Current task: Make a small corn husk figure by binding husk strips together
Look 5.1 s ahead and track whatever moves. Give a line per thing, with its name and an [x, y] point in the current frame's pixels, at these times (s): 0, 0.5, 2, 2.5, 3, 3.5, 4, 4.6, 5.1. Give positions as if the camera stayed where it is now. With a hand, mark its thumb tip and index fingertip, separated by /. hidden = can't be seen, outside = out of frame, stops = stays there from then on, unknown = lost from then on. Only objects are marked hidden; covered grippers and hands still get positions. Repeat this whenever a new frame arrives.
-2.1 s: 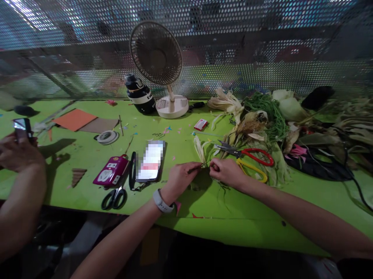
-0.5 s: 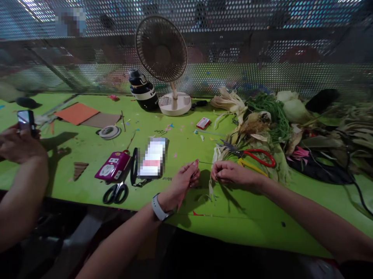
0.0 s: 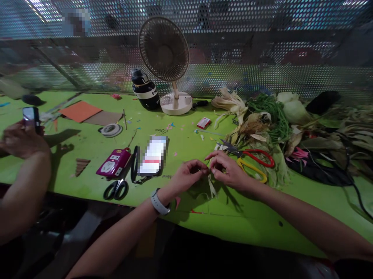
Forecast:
left hand: [209, 171]/[207, 171] [203, 173]/[209, 166] [209, 179]/[215, 176] [209, 179]/[212, 174] stops
right hand: [213, 171]/[212, 171] [212, 166]/[211, 166] [210, 164]/[204, 154] [215, 167]/[204, 159] [214, 174]/[211, 173] [216, 170]/[216, 168] [213, 173]/[214, 174] [208, 169]/[213, 171] [208, 167]/[213, 169]

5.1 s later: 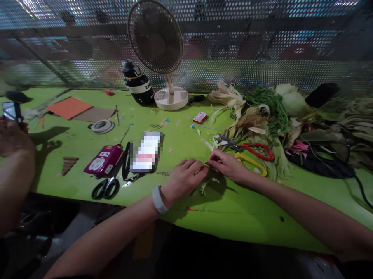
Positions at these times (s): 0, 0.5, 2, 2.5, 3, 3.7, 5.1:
right hand: [204, 162]/[210, 164] [206, 163]/[210, 164] [211, 170]/[210, 172] [214, 170]/[210, 171] [214, 171]/[210, 171] [214, 170]/[209, 169] [232, 140]/[231, 140]

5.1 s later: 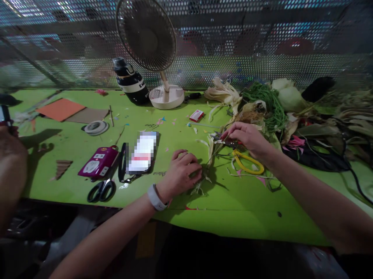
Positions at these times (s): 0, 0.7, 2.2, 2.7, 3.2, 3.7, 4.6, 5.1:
small tied bundle of corn husk strips: [209, 160] [208, 159] [198, 202] [195, 170] [184, 177] [188, 192] [199, 183] [205, 179]
left hand: [201, 171]/[202, 171] [199, 174]/[199, 174] [202, 194]/[201, 194] [201, 168]/[201, 164] [198, 164]/[196, 163] unknown
right hand: [229, 137]/[227, 137] [224, 161]/[224, 159] [208, 183]/[221, 185] [202, 168]/[212, 176] [202, 175]/[211, 183] [204, 170]/[211, 180] [204, 162]/[212, 173] [209, 158]/[217, 170]

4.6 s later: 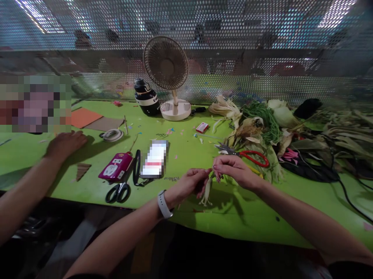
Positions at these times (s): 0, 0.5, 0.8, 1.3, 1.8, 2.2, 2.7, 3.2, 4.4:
small tied bundle of corn husk strips: [208, 186] [213, 183] [215, 178] [211, 177] [213, 163] [215, 150] [207, 139] [213, 136] [212, 141]
left hand: [212, 170]/[208, 185] [216, 171]/[216, 179] [214, 162]/[221, 182] [216, 167]/[218, 171] [215, 158]/[214, 162] [215, 161]/[213, 164] [206, 152]/[205, 153] [207, 154]/[212, 156] [207, 154]/[205, 155]
right hand: [214, 167]/[219, 177] [218, 165]/[223, 175] [220, 162]/[226, 171] [221, 171]/[228, 177] [221, 177]/[226, 181] [218, 173]/[222, 178] [228, 149]/[225, 151] [207, 145]/[209, 151] [208, 150]/[210, 155]

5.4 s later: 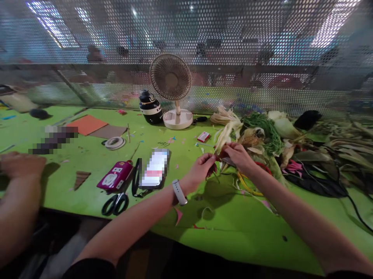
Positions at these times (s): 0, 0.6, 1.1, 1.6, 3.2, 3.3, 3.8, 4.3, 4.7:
small tied bundle of corn husk strips: [223, 142] [226, 166] [228, 168] [228, 169] [230, 173] stops
large pale dried corn husk bunch: [225, 116] [225, 116] [225, 116] [230, 81] [358, 37] [256, 84] [178, 134] [86, 138] [86, 138]
left hand: [219, 157]/[217, 163] [226, 173]/[221, 181] [226, 176]/[219, 183] [224, 179]/[220, 186] [259, 131]/[256, 131] [254, 141]/[251, 135] [181, 172]/[181, 175] unknown
right hand: [217, 147]/[219, 152] [268, 129]/[266, 131] [261, 121]/[264, 111] [237, 107]/[245, 99] [314, 104]/[322, 93] [261, 136]/[258, 118] [269, 156]/[253, 140] [254, 164]/[238, 154] [251, 164]/[236, 156]

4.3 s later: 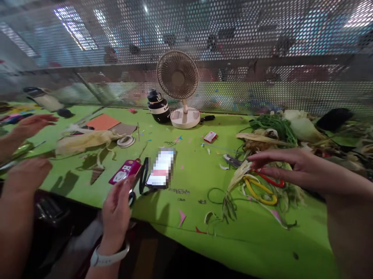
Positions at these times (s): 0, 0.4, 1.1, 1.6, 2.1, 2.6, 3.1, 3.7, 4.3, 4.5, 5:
small tied bundle of corn husk strips: [237, 178] [237, 178] [222, 160] [235, 148] [229, 147] [228, 145] [231, 147] [231, 150] [232, 152] [238, 155] [235, 152]
right hand: [263, 173]/[246, 161] [260, 174]/[244, 163] [257, 166]/[248, 161] [229, 154]/[228, 157] [226, 160]/[222, 158] [225, 155]/[226, 159] [227, 152]/[231, 157] [231, 149]/[231, 154] [242, 141]/[241, 148] [241, 143]/[242, 150] [232, 152]/[233, 157]

